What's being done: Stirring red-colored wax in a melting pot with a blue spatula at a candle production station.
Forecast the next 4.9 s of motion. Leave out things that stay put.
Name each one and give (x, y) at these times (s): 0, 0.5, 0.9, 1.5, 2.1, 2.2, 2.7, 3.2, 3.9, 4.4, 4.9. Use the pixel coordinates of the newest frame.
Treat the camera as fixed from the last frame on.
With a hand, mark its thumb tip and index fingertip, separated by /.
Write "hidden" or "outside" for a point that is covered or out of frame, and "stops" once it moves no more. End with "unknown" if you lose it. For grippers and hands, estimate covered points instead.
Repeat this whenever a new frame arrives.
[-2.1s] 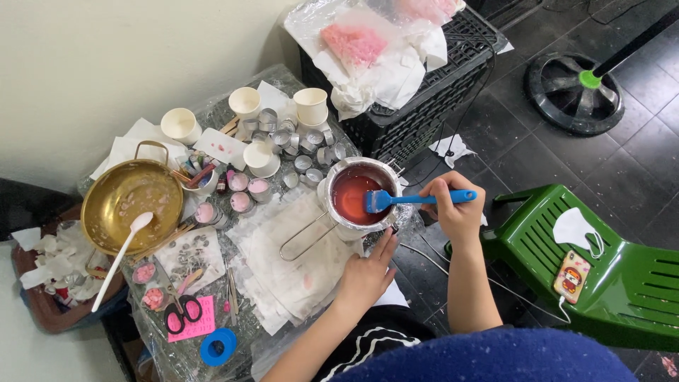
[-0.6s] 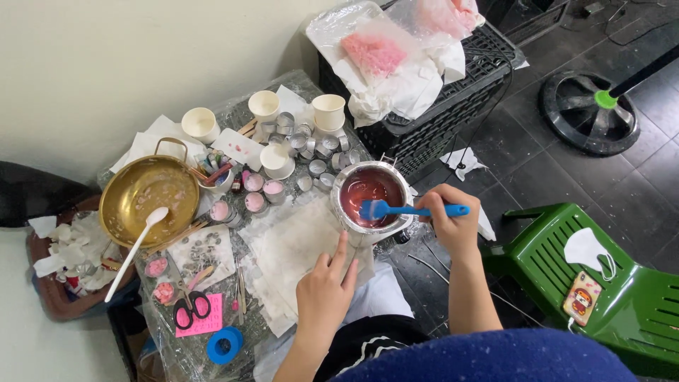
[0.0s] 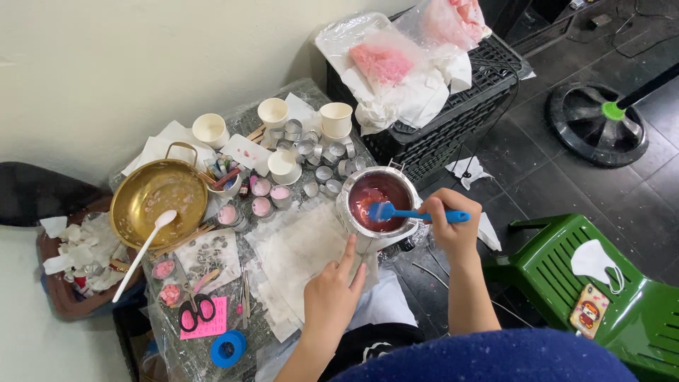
right hand: (431, 197)/(425, 208) (422, 197)/(421, 205) (440, 191)/(432, 203) (432, 191)/(427, 205) (443, 193)/(434, 203) (463, 188)/(446, 202) (432, 194)/(424, 204) (446, 188)/(433, 202) (447, 186)/(433, 203) (444, 181)/(430, 197) (430, 180)/(422, 192)

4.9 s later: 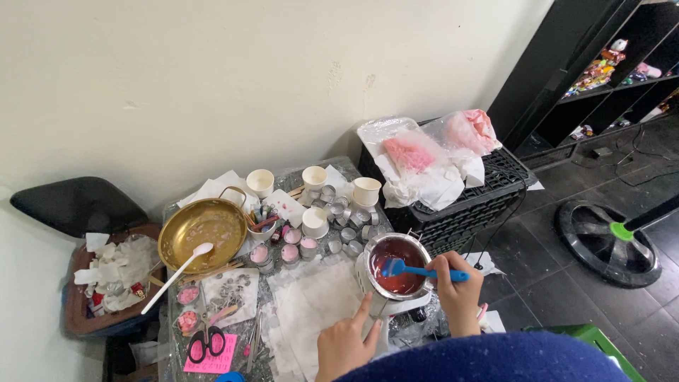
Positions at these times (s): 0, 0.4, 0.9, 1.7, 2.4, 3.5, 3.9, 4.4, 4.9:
right hand: (439, 255)/(432, 265) (444, 256)/(437, 267) (439, 262)/(431, 275) (442, 256)/(436, 267) (433, 267)/(430, 276) (450, 267)/(442, 279) (450, 268)/(449, 265) (455, 274)/(445, 271) (451, 272)/(444, 281)

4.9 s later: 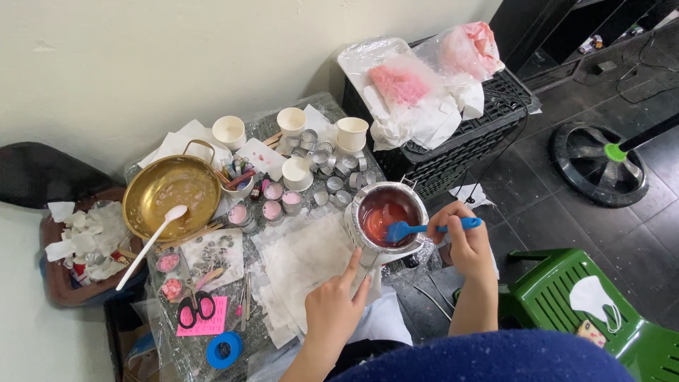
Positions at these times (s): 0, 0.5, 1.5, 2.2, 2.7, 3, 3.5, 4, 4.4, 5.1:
right hand: (451, 217)/(442, 226) (458, 205)/(448, 214) (446, 211)/(437, 217) (449, 211)/(439, 220) (441, 208)/(434, 219) (441, 210)/(434, 221) (449, 205)/(440, 213) (459, 204)/(449, 215) (444, 204)/(437, 214) (450, 209)/(440, 218)

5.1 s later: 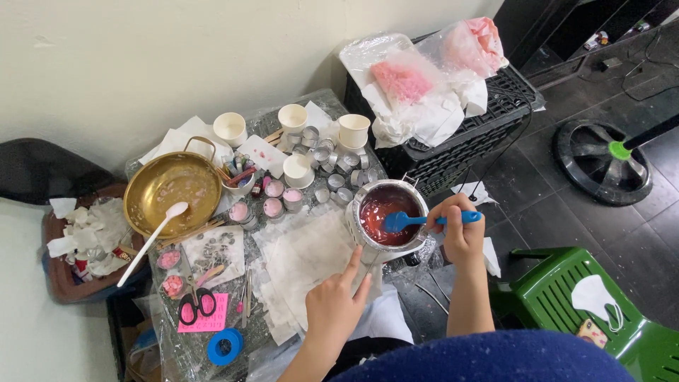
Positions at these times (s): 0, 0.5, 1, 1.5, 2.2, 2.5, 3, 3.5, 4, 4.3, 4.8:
right hand: (452, 206)/(443, 215) (455, 214)/(442, 222) (457, 211)/(444, 225) (452, 207)/(438, 225) (437, 213)/(427, 233) (457, 200)/(440, 220) (453, 202)/(437, 220) (453, 200)/(439, 218) (456, 201)/(441, 221) (435, 210)/(425, 225) (433, 212)/(424, 227)

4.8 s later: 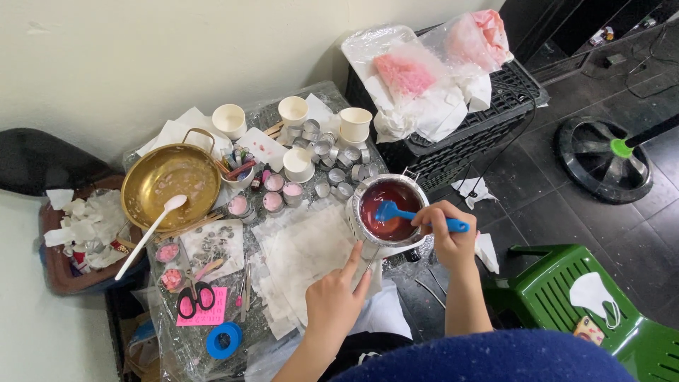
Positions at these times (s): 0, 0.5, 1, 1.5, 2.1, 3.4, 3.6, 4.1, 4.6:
blue silicone spatula: (420, 218) (420, 216) (425, 215) (435, 219) (436, 219) (427, 222) (436, 221) (431, 216) (426, 214)
right hand: (435, 207)/(425, 223) (434, 207)/(424, 222) (441, 205)/(430, 220) (457, 202)/(442, 220) (460, 200)/(443, 220) (447, 206)/(434, 223) (460, 202)/(445, 220) (451, 199)/(435, 218) (444, 200)/(433, 216)

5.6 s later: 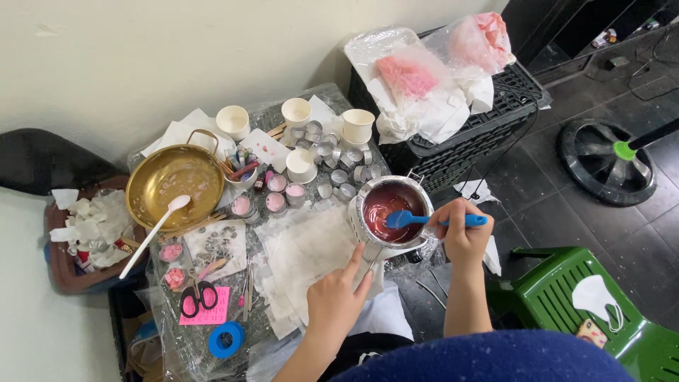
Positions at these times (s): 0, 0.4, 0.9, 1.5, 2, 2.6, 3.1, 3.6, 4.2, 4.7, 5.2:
blue silicone spatula: (434, 220) (427, 214) (427, 217) (428, 213) (429, 217) (429, 219) (450, 212) (451, 215) (425, 224) (435, 224) (428, 226)
right hand: (453, 199)/(438, 219) (445, 196)/(433, 214) (445, 199)/(433, 218) (445, 198)/(435, 217) (445, 201)/(435, 219) (450, 206)/(440, 223) (477, 215)/(471, 211) (480, 224)/(473, 221) (445, 232)/(437, 235) (454, 222)/(446, 236) (449, 221)/(441, 238)

